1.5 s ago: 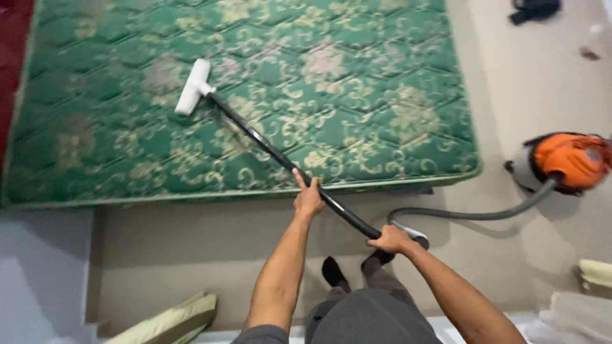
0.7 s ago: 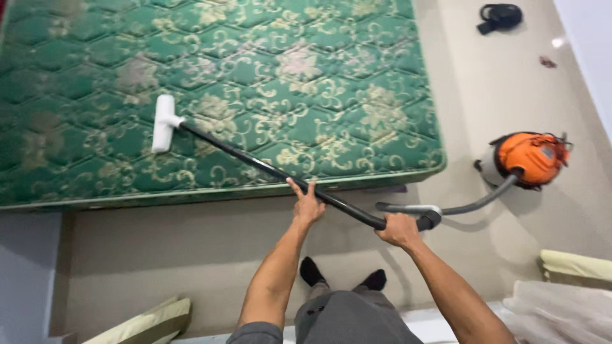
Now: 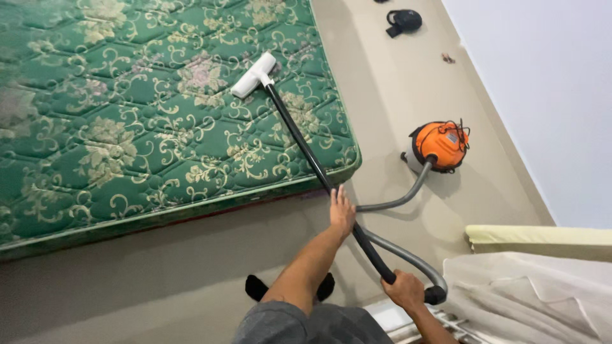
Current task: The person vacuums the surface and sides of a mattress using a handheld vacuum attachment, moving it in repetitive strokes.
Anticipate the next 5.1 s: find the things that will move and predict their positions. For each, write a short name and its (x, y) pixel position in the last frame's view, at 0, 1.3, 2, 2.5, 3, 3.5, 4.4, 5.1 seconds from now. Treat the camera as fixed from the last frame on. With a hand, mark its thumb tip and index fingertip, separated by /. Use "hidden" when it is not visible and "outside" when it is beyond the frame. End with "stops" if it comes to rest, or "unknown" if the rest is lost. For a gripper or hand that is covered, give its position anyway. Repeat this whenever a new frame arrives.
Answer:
black vacuum wand with white nozzle: (318, 172) (297, 78) (232, 131) (275, 53) (281, 65) (239, 113) (282, 88) (318, 50)
left hand: (352, 212)/(350, 206) (317, 118)/(320, 113) (287, 149)/(284, 147) (297, 83)/(298, 77) (320, 107)/(321, 100) (305, 129)/(303, 126) (335, 129)/(333, 121) (331, 94)/(337, 83)
right hand: (382, 279)/(394, 281) (344, 155)/(354, 156) (341, 155)/(345, 149) (322, 126)/(333, 126) (350, 120)/(357, 119) (347, 127)/(352, 121) (374, 142)/(378, 141) (336, 125)/(351, 130)

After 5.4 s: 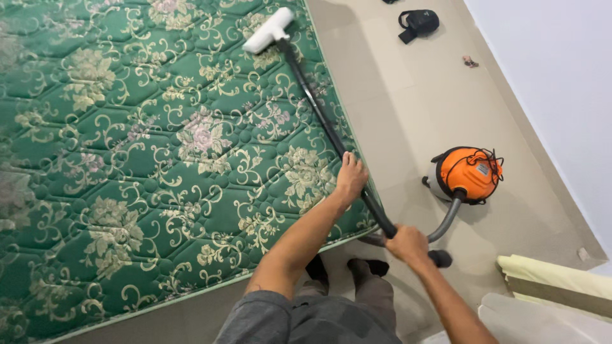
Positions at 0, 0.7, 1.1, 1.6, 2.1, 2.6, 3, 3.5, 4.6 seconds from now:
black vacuum wand with white nozzle: (330, 132) (320, 158) (387, 158) (344, 241) (377, 145) (441, 127) (423, 165) (439, 156) (461, 149)
left hand: (359, 184)/(360, 173) (370, 190)/(371, 180) (412, 205)/(415, 194) (413, 249)/(412, 245) (411, 167)/(409, 157) (457, 162)/(458, 149) (458, 191)/(461, 179) (482, 182)/(487, 168) (489, 164)/(489, 156)
right hand: (382, 233)/(393, 231) (423, 231)/(429, 228) (446, 264)/(453, 259) (490, 258)/(486, 253) (472, 212)/(478, 201) (526, 206)/(531, 220) (524, 227)/(534, 222) (544, 210)/(543, 201) (570, 182)/(570, 180)

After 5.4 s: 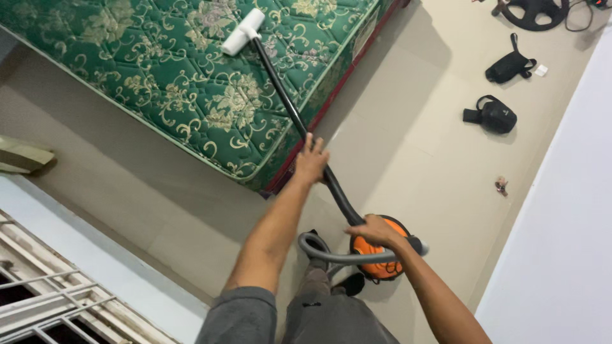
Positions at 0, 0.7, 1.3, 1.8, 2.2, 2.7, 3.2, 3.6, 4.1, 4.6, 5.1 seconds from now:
black vacuum wand with white nozzle: (301, 129) (355, 181) (305, 212) (346, 224) (256, 173) (282, 189) (273, 197) (174, 156) (212, 171) (248, 199) (143, 104)
left hand: (322, 176)/(327, 156) (387, 234)/(387, 225) (346, 265)/(341, 244) (391, 282)/(389, 268) (287, 235)/(288, 213) (315, 255)/(318, 239) (302, 275)/(308, 246) (200, 217)/(210, 191) (240, 231)/(243, 219) (265, 281)/(274, 254) (155, 161)/(171, 146)
right hand: (348, 230)/(363, 233) (417, 306)/(430, 310) (385, 317)/(400, 315) outside/(451, 343) (312, 286)/(330, 285) (339, 318)/(351, 310) (320, 331)/(335, 323) (216, 263)/(239, 258) (248, 292)/(268, 290) (281, 336)/(299, 332) (165, 209)/(183, 207)

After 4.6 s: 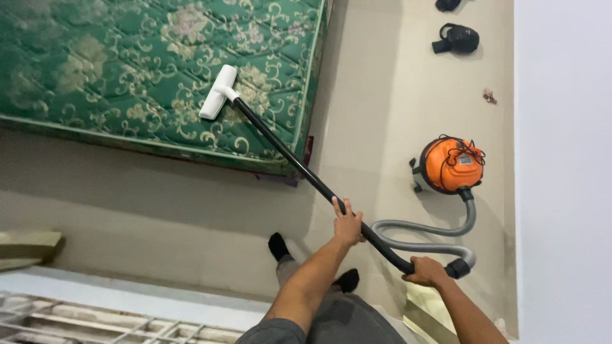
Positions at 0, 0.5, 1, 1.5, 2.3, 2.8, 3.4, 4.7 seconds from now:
black vacuum wand with white nozzle: (311, 178) (173, 121) (204, 137) (253, 176) (108, 130) (191, 187) (153, 164) (184, 107)
left hand: (362, 241)/(358, 216) (207, 174)/(215, 155) (246, 188)/(246, 171) (292, 238)/(293, 215) (135, 169)/(143, 158) (207, 244)/(217, 225) (185, 200)/(193, 188) (199, 158)/(209, 137)
right hand: (402, 278)/(413, 269) (243, 213)/(257, 207) (277, 235)/(289, 230) (325, 288)/(334, 283) (152, 231)/(175, 227) (226, 307)/(243, 298) (222, 256)/(234, 248) (193, 213)/(210, 219)

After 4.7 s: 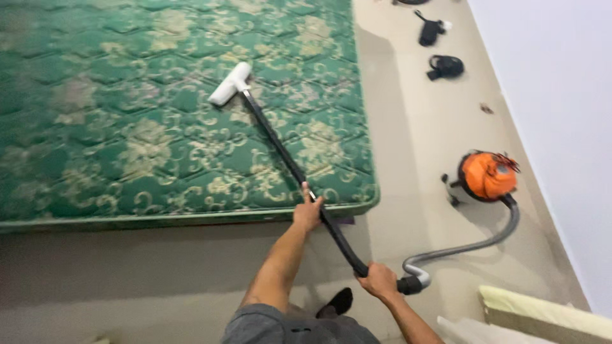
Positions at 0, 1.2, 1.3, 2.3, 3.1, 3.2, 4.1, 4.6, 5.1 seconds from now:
black vacuum wand with white nozzle: (297, 176) (326, 127) (336, 117) (389, 131) (383, 64) (399, 52) (398, 130) (402, 134) (460, 115)
left hand: (318, 220)/(321, 198) (362, 156)/(356, 139) (365, 148)/(361, 131) (431, 141)/(416, 130) (401, 88)/(400, 78) (410, 78)/(413, 70) (421, 145)/(419, 135) (426, 151)/(420, 137) (483, 146)/(481, 141)
right hand: (354, 274)/(368, 274) (418, 175)/(423, 171) (420, 169)/(425, 168) (481, 144)/(481, 142) (458, 101)/(460, 100) (463, 99)/(465, 100) (485, 148)/(482, 145) (491, 148)/(490, 145) (526, 189)/(531, 190)

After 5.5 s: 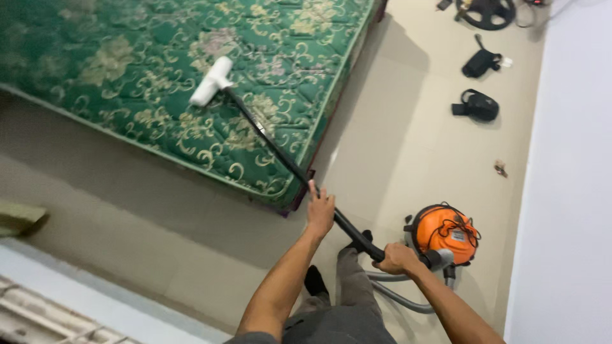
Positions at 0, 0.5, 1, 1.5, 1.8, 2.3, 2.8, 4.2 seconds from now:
black vacuum wand with white nozzle: (295, 170) (265, 167) (337, 144) (267, 108) (184, 126) (207, 83) (233, 100) (243, 175)
left hand: (327, 210)/(331, 199) (300, 203)/(305, 192) (344, 195)/(352, 184) (284, 147)/(290, 142) (219, 163)/(225, 151) (222, 122)/(228, 109) (239, 139)/(247, 135) (231, 244)/(238, 238)
right hand: (374, 266)/(388, 262) (350, 257)/(363, 254) (354, 257)/(368, 265) (303, 203)/(316, 207) (264, 194)/(280, 192) (216, 168)/(232, 177) (217, 206)/(230, 218) (209, 290)/(223, 307)

